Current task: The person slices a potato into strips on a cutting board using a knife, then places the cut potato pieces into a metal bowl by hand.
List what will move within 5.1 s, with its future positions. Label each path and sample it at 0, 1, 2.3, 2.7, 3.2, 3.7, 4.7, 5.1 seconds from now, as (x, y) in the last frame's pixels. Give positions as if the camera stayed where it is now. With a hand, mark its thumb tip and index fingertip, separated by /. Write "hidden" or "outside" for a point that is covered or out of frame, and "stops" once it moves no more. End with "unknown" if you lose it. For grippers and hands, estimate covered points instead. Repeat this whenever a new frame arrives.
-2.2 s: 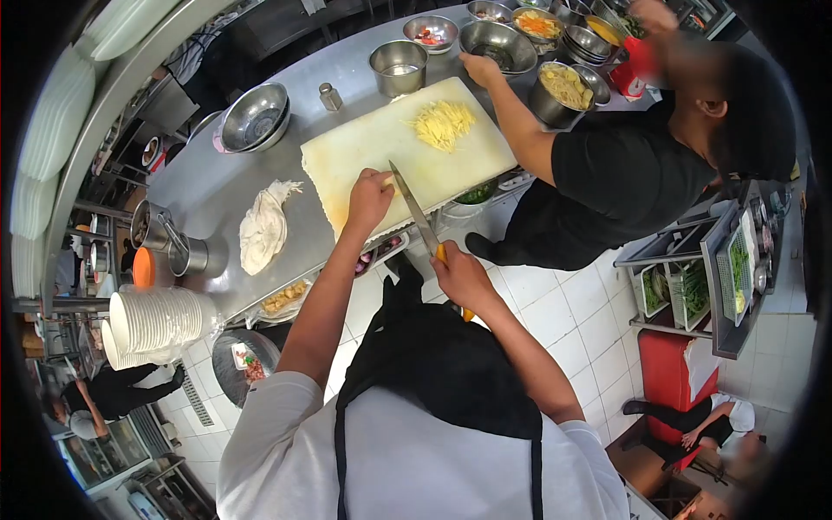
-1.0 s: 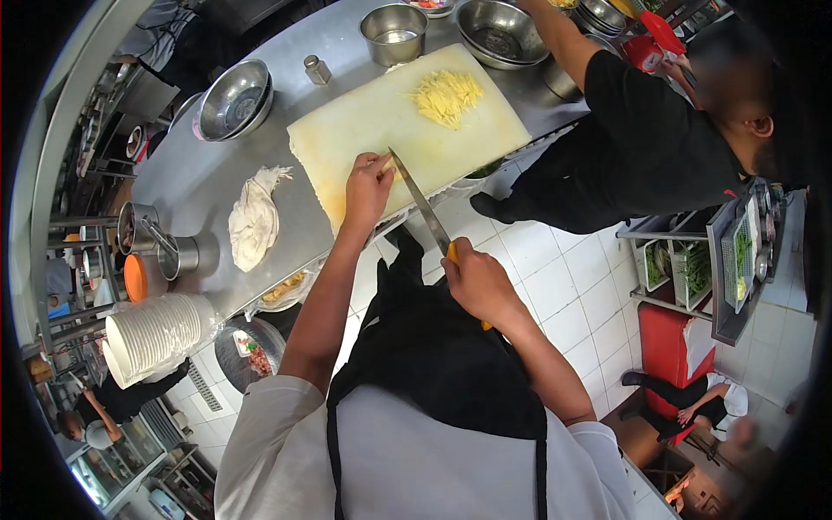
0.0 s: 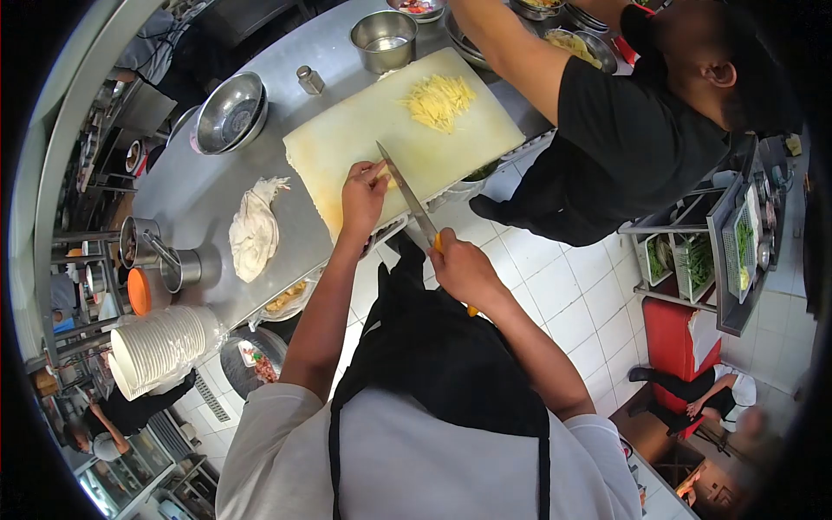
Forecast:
chef's knife with yellow handle: (419, 213) (424, 195) (430, 197) (429, 200) (395, 153) (399, 158) (391, 153) (390, 150)
left hand: (387, 178)/(385, 162) (395, 181)/(387, 165) (399, 172)/(399, 163) (399, 171)/(399, 169) (396, 171)/(398, 168) (395, 168)/(396, 166) (395, 173)/(395, 174) (393, 178)/(394, 176)
right hand: (432, 252)/(446, 248) (430, 232)/(443, 229) (446, 236)/(461, 230) (446, 237)/(459, 230) (414, 189)/(425, 182) (416, 189)/(426, 181) (408, 187)/(420, 180) (407, 186)/(418, 179)

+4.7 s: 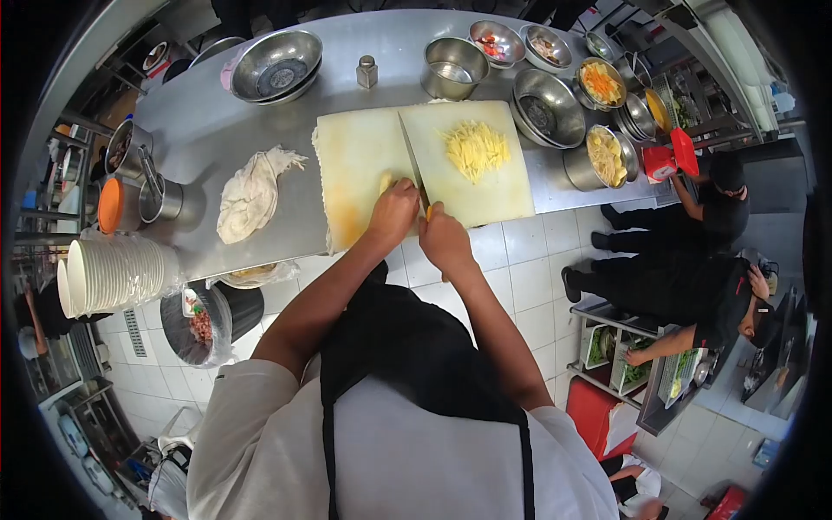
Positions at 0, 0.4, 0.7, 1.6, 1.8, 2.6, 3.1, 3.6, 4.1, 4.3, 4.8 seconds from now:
chef's knife with yellow handle: (420, 182) (420, 179) (419, 180) (416, 181) (415, 179) (424, 204) (469, 162) (512, 202) (501, 236) (458, 233) (446, 240)
peeled potato piece: (386, 182) (386, 182) (386, 182) (386, 182) (386, 182) (386, 182) (386, 182) (386, 182) (386, 182) (396, 182) (415, 190)
small bunch of potato strips: hidden hidden hidden hidden hidden (434, 197) (464, 166) hidden hidden hidden hidden
left hand: (413, 200)/(413, 202) (410, 204)/(411, 203) (409, 203)/(410, 203) (409, 204)/(408, 203) (409, 203)/(407, 205) (380, 188)/(382, 173) (418, 191)/(432, 163) (466, 169)/(492, 160) (416, 156)/(420, 142) (404, 184)/(405, 174) (419, 199)/(421, 190)
right hand: (422, 220)/(435, 217) (422, 219)/(434, 216) (421, 219)/(433, 215) (418, 219)/(431, 216) (416, 215)/(429, 212) (430, 237)/(441, 237) (488, 203)/(500, 198) (536, 242)/(546, 234) (492, 287)/(502, 280) (459, 280)/(470, 274) (449, 284)/(459, 284)

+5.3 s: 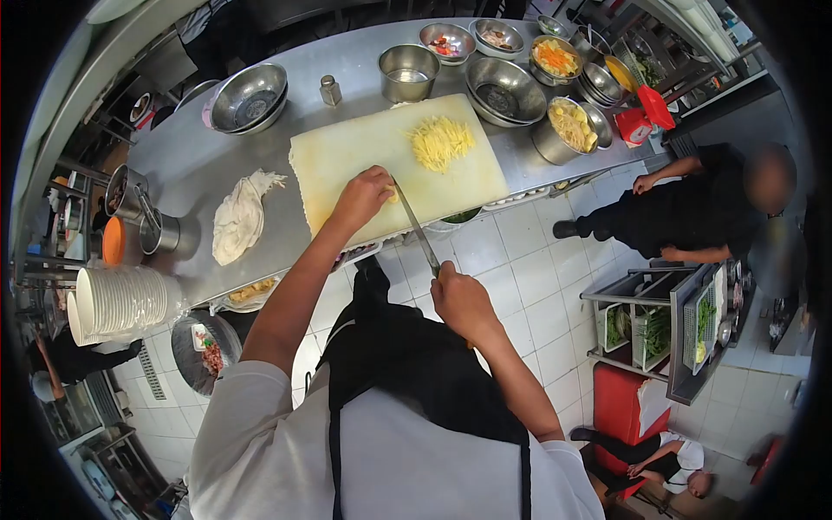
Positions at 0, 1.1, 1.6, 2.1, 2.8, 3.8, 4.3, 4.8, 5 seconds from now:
right hand: (435, 283)/(448, 282) (423, 265)/(433, 263) (433, 281)/(445, 280) (424, 267)/(432, 263) (434, 278)/(440, 275) (434, 269)/(435, 266) (435, 276)/(442, 276) stops

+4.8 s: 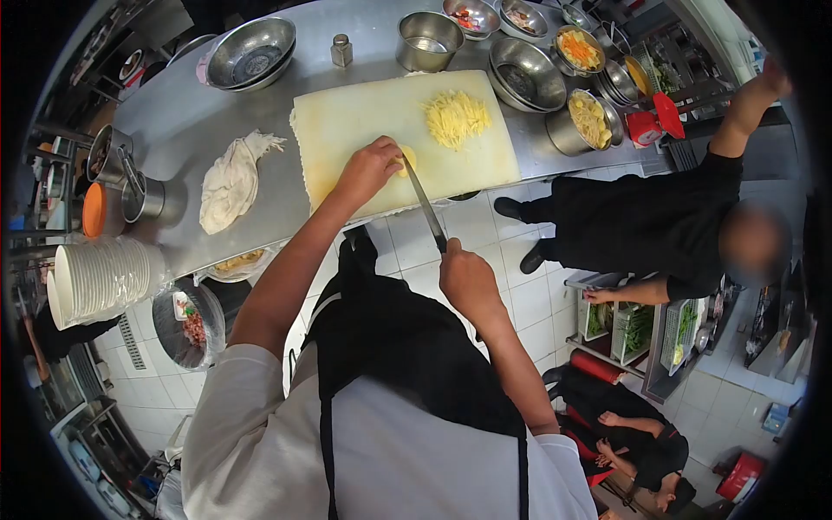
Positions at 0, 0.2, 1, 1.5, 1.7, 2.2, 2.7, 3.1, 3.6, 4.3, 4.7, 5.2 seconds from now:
chef's knife with yellow handle: (433, 222) (432, 222) (429, 223) (437, 222) (434, 223) (430, 217) (428, 212) (430, 218) (421, 213) (443, 245) (431, 222) (427, 220)
right hand: (448, 258)/(454, 258) (448, 258)/(454, 258) (447, 264)/(449, 256) (452, 261)/(456, 260) (444, 260)/(453, 259) (447, 256)/(449, 253) (443, 247)/(446, 243) (445, 257)/(449, 253) (432, 243)/(433, 238) (457, 283)/(464, 278) (446, 260)/(450, 257) (442, 258)/(446, 254)

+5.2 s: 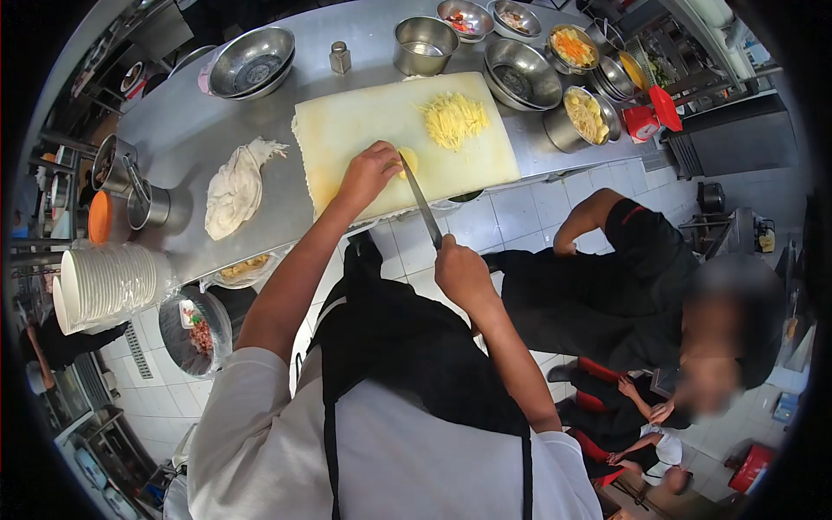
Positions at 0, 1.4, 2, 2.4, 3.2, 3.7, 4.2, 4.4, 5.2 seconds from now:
chef's knife with yellow handle: (429, 220) (423, 210) (443, 235) (434, 224) (421, 207) (427, 220) (439, 239) (433, 228) (433, 221)
right hand: (444, 256)/(448, 252) (437, 244)/(439, 239) (460, 274)/(465, 270) (447, 257)/(455, 258) (436, 235)/(436, 231) (443, 255)/(444, 248) (457, 272)/(459, 268) (450, 260)/(452, 256) (450, 259)/(452, 256)

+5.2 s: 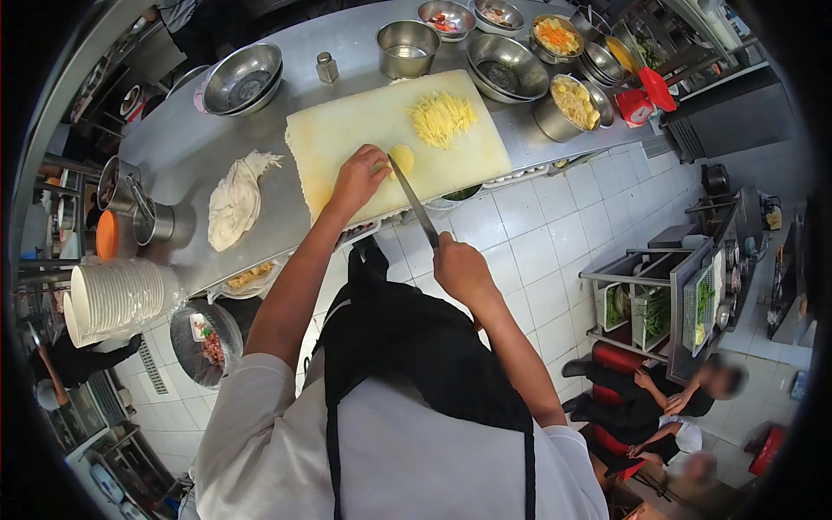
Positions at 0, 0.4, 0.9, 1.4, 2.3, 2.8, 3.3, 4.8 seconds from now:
chef's knife with yellow handle: (424, 218) (423, 218) (446, 213) (434, 210) (421, 214) (414, 205) (416, 211) (420, 214)
right hand: (444, 254)/(446, 252) (443, 254)/(445, 251) (459, 242)/(461, 239) (453, 245)/(456, 242) (436, 247)/(443, 247) (432, 235)/(433, 231) (434, 243)/(434, 239) (433, 246)/(442, 244)

